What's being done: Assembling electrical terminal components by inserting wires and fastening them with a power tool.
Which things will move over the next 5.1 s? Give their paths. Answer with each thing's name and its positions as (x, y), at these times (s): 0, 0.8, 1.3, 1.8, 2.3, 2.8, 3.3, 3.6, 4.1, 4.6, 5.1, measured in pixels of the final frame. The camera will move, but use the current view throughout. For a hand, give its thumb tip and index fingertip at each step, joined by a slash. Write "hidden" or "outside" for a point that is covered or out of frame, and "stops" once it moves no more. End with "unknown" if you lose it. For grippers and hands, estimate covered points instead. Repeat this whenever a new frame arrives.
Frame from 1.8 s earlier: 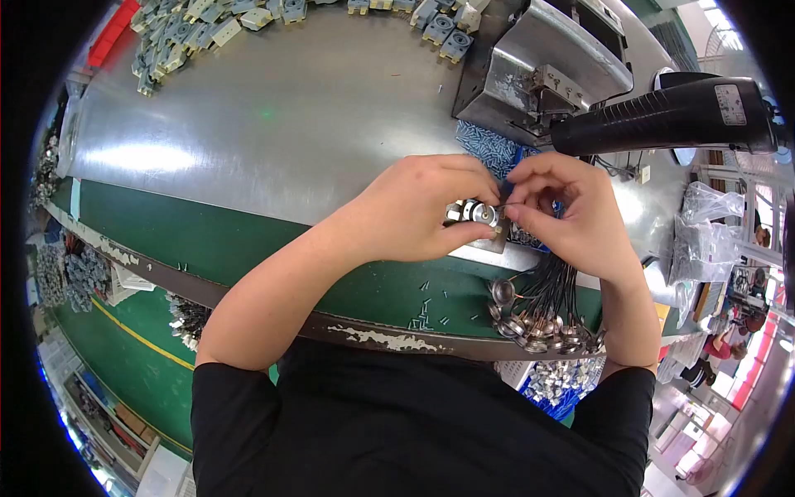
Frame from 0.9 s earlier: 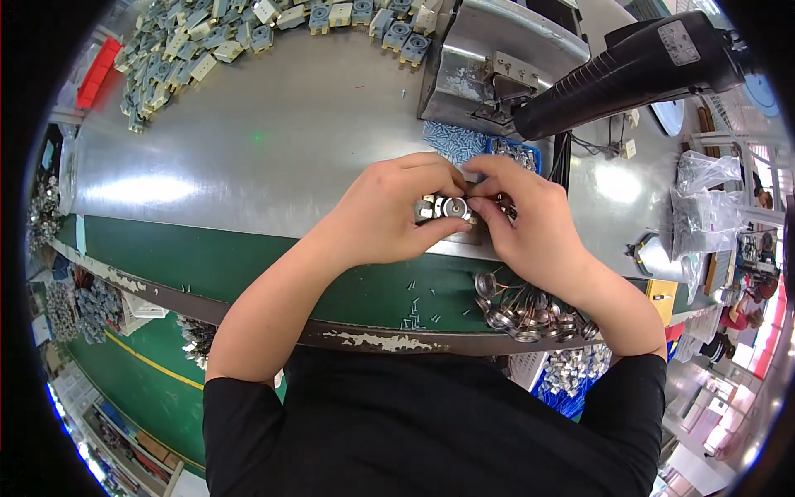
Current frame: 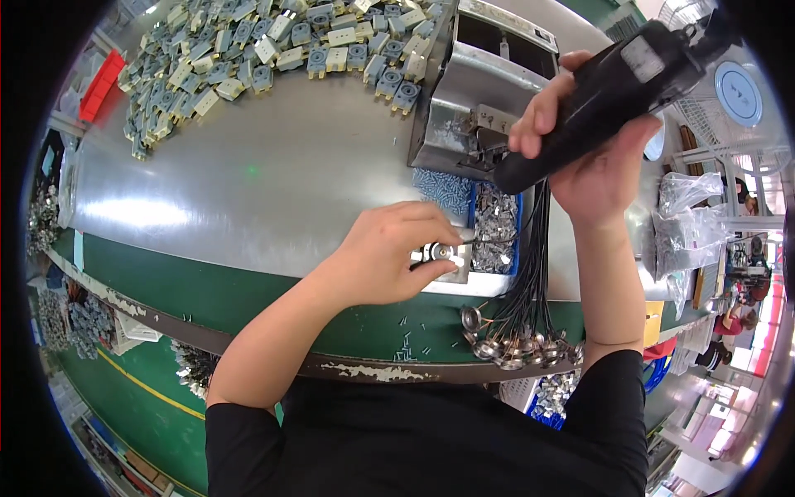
black electric screwdriver: (599, 109) (609, 75) (617, 146) (599, 219) (601, 220) (601, 219) (593, 237) (598, 238) (630, 97) (614, 84) (608, 99)
right hand: (679, 131)/(552, 48) (700, 114)/(586, 10) (730, 191)/(558, 42) (687, 300)/(546, 97) (685, 311)/(550, 99) (678, 312)/(548, 107) (645, 349)/(537, 186) (656, 339)/(546, 160) (721, 158)/(626, 26) (697, 108)/(589, 15) (709, 141)/(580, 19)

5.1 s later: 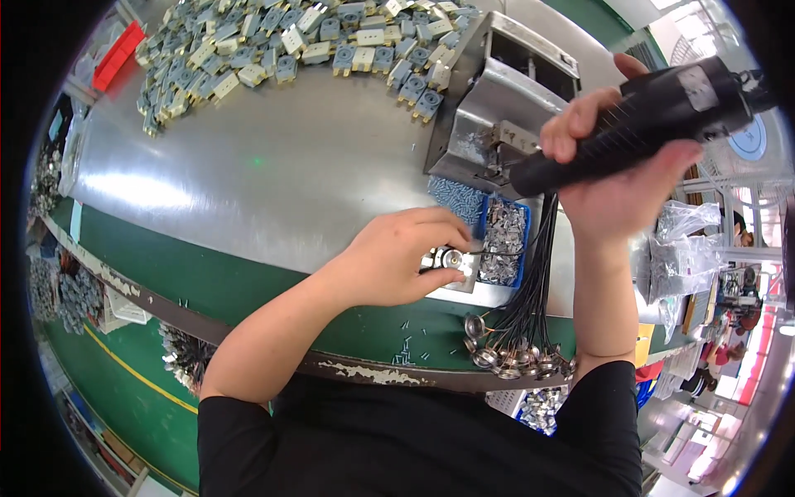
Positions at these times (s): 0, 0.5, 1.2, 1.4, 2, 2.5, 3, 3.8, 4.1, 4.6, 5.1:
black electric screwdriver: (625, 128) (581, 212) (570, 236) (565, 234) (615, 160) (598, 141) stops
thermostat assembly with metal cap and wire: (447, 258) (451, 257) (451, 254) (450, 254) (454, 258) (447, 273) (551, 289) (608, 164) stops
bundle of black wires with metal capsules: (532, 298) (532, 298) (532, 298) (532, 298) (532, 298) (532, 298) (532, 298) (532, 298) (536, 292) (546, 296) (547, 308)
left hand: (456, 274)/(463, 248) (458, 272)/(458, 247) (458, 274)/(454, 247) (459, 275)/(453, 248) (455, 276)/(465, 251) (454, 287)/(457, 269) (488, 357)/(504, 294) (485, 376)/(509, 351) (491, 391)/(530, 367) (485, 373)/(510, 340) (530, 284)/(548, 273)
right hand: (716, 178)/(613, 54) (674, 302)/(541, 91) (649, 338)/(520, 150) (646, 354)/(524, 140) (695, 221)/(595, 74) (578, 277)/(603, 208) (570, 273)/(579, 257) (569, 197)/(576, 206) (546, 223)/(556, 234) (579, 202)/(579, 224) (547, 272)/(551, 279)

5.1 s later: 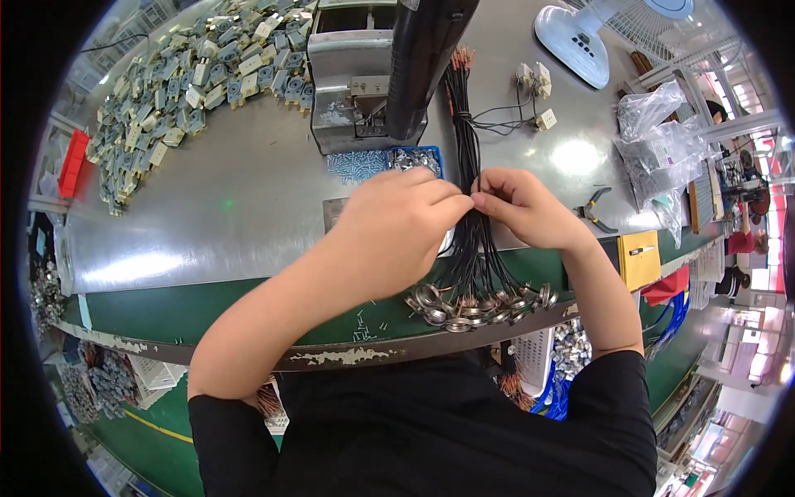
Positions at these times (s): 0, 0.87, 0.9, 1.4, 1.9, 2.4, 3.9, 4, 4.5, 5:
round metal capsule with black wire: hidden hidden hidden (491, 247) (474, 240) (465, 235) (323, 231) (326, 219) (333, 215) (338, 239)
bundle of black wires with metal capsules: (473, 239) (483, 244) (485, 244) (485, 219) (475, 209) (472, 200) (430, 276) stops
left hand: (443, 220)/(460, 202) (455, 247)/(464, 238) (456, 253)/(465, 244) (450, 271)/(453, 256) (447, 275)/(465, 229) (461, 263)/(480, 211) (301, 224)/(314, 249) (311, 213)/(318, 235) (330, 219)/(351, 195) (336, 248)/(355, 214)
right hand: (473, 204)/(483, 210) (504, 204)/(510, 212) (499, 208)/(505, 215) (524, 205)/(529, 212) (525, 193)/(525, 201) (519, 190)/(518, 201) (358, 226)/(348, 220) (356, 224)/(345, 217) (360, 213)/(351, 200) (368, 230)/(361, 215)

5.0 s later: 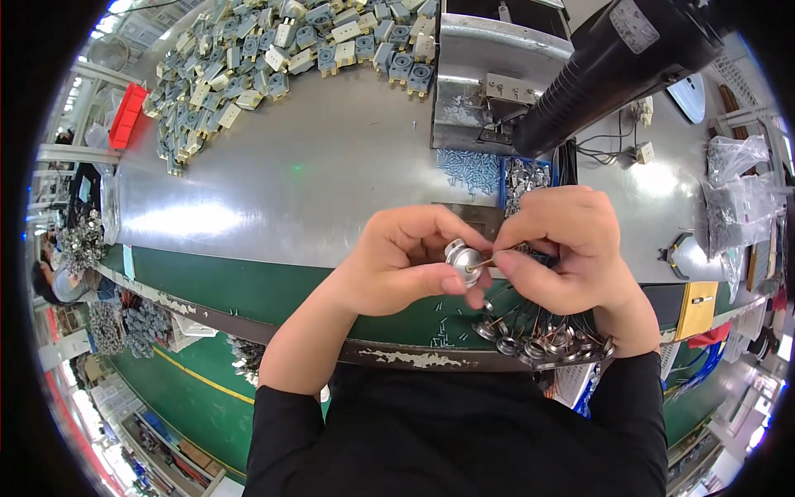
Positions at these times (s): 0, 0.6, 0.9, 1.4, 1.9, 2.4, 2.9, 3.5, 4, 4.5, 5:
round metal capsule with black wire: (465, 263) (452, 265) (446, 244) (443, 199) (449, 225) (466, 269) (459, 235) (448, 210) (605, 258) (548, 269) (574, 225)
grey switch block with brass terminals: hidden hidden hidden hidden hidden hidden hidden hidden hidden (307, 192) (366, 288)
left hand: (461, 274)/(486, 237) (455, 316)/(444, 250) (479, 262)/(440, 237) (435, 204)/(439, 194) (455, 244)/(472, 229) (475, 293)/(479, 268) (469, 251)/(480, 237) (447, 218)/(456, 186) (282, 113)/(272, 89) (316, 200)/(298, 183) (389, 272)/(373, 257)
right hand: (500, 261)/(497, 243) (480, 260)/(490, 255) (481, 236)/(489, 238) (485, 233)/(464, 199) (497, 229)/(480, 208) (503, 228)/(492, 227) (510, 246)/(469, 225) (499, 230)/(457, 186) (551, 217)/(544, 191) (544, 218)/(543, 200) (544, 208)/(547, 195)

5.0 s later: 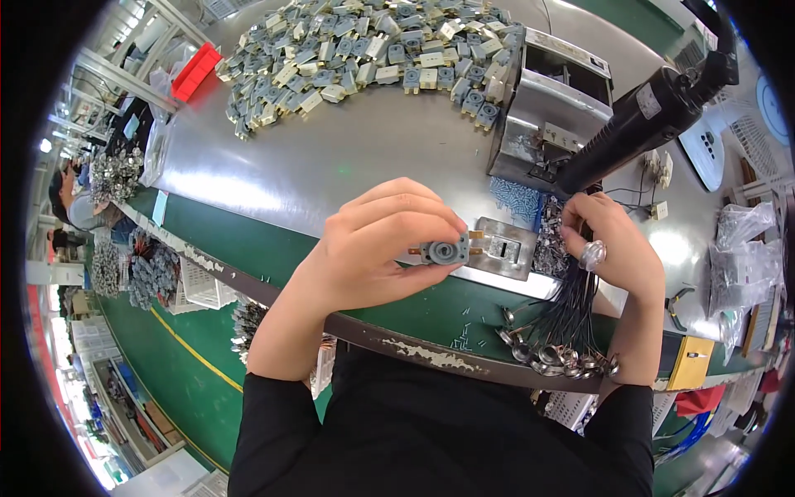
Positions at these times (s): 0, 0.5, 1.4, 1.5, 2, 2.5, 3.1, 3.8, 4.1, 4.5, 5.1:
round metal capsule with black wire: (593, 255) (588, 265) (590, 248) (589, 252) (583, 263) (587, 276) (552, 255) (560, 276) (565, 256) (569, 253) (563, 250)
grey switch block with brass terminals: (445, 251) (517, 257) (504, 250) (504, 248) (506, 249) (506, 249) (501, 250) (509, 257) (502, 248) stops
left hand: (452, 254)/(454, 230) (500, 253)/(518, 249) (499, 262)/(513, 242) (498, 263)/(512, 243) (430, 105)/(434, 91) (450, 143)/(447, 131) (506, 250)/(514, 237) (509, 265)/(516, 250) (507, 259)/(518, 245) (507, 252)/(516, 240) (496, 259)/(506, 244)
right hand: (571, 238)/(575, 227) (581, 241)/(572, 223) (572, 237)/(565, 220) (573, 240)/(566, 221) (579, 257)/(567, 242) (582, 278)/(566, 267) (576, 267)/(574, 253) (572, 281)/(568, 265) (577, 260)/(575, 250) (587, 262)/(578, 247) (587, 260)/(575, 246)

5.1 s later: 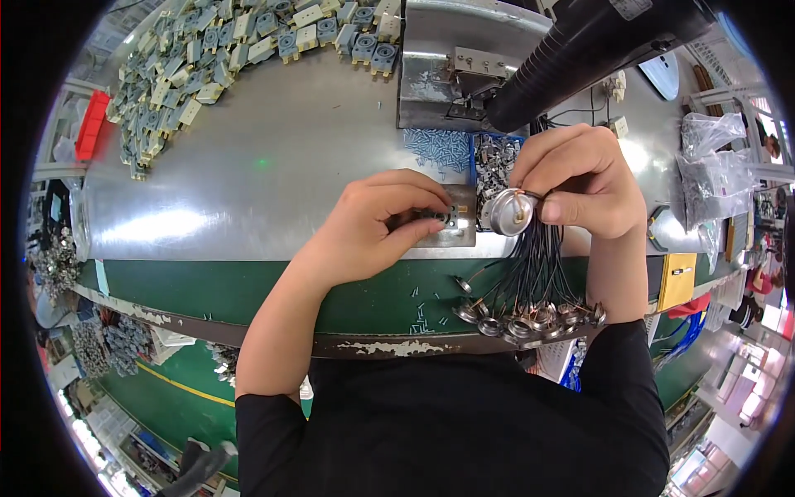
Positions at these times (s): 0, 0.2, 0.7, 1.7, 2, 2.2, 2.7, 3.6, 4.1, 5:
round metal capsule with black wire: (509, 211) (499, 212) (444, 203) (440, 216) stops
grey switch block with brass terminals: (437, 216) (443, 217) (444, 225) (420, 217) stops
left hand: (429, 230)/(437, 209) (436, 224)/(446, 209) (437, 226)/(435, 169) (444, 234)/(449, 196) (444, 235)/(448, 202) (444, 236)/(449, 203) (444, 232)/(448, 201) (446, 234)/(451, 199) (446, 233)/(442, 201) (447, 232)/(452, 203)
right hand: (545, 222)/(525, 200) (537, 223)/(518, 201) (483, 214)/(473, 199) (482, 214)/(472, 205) (483, 217)/(472, 208) (485, 213)/(475, 204) (493, 205)/(482, 198) (474, 198)/(470, 181) (471, 198)/(473, 181) (633, 96)/outside

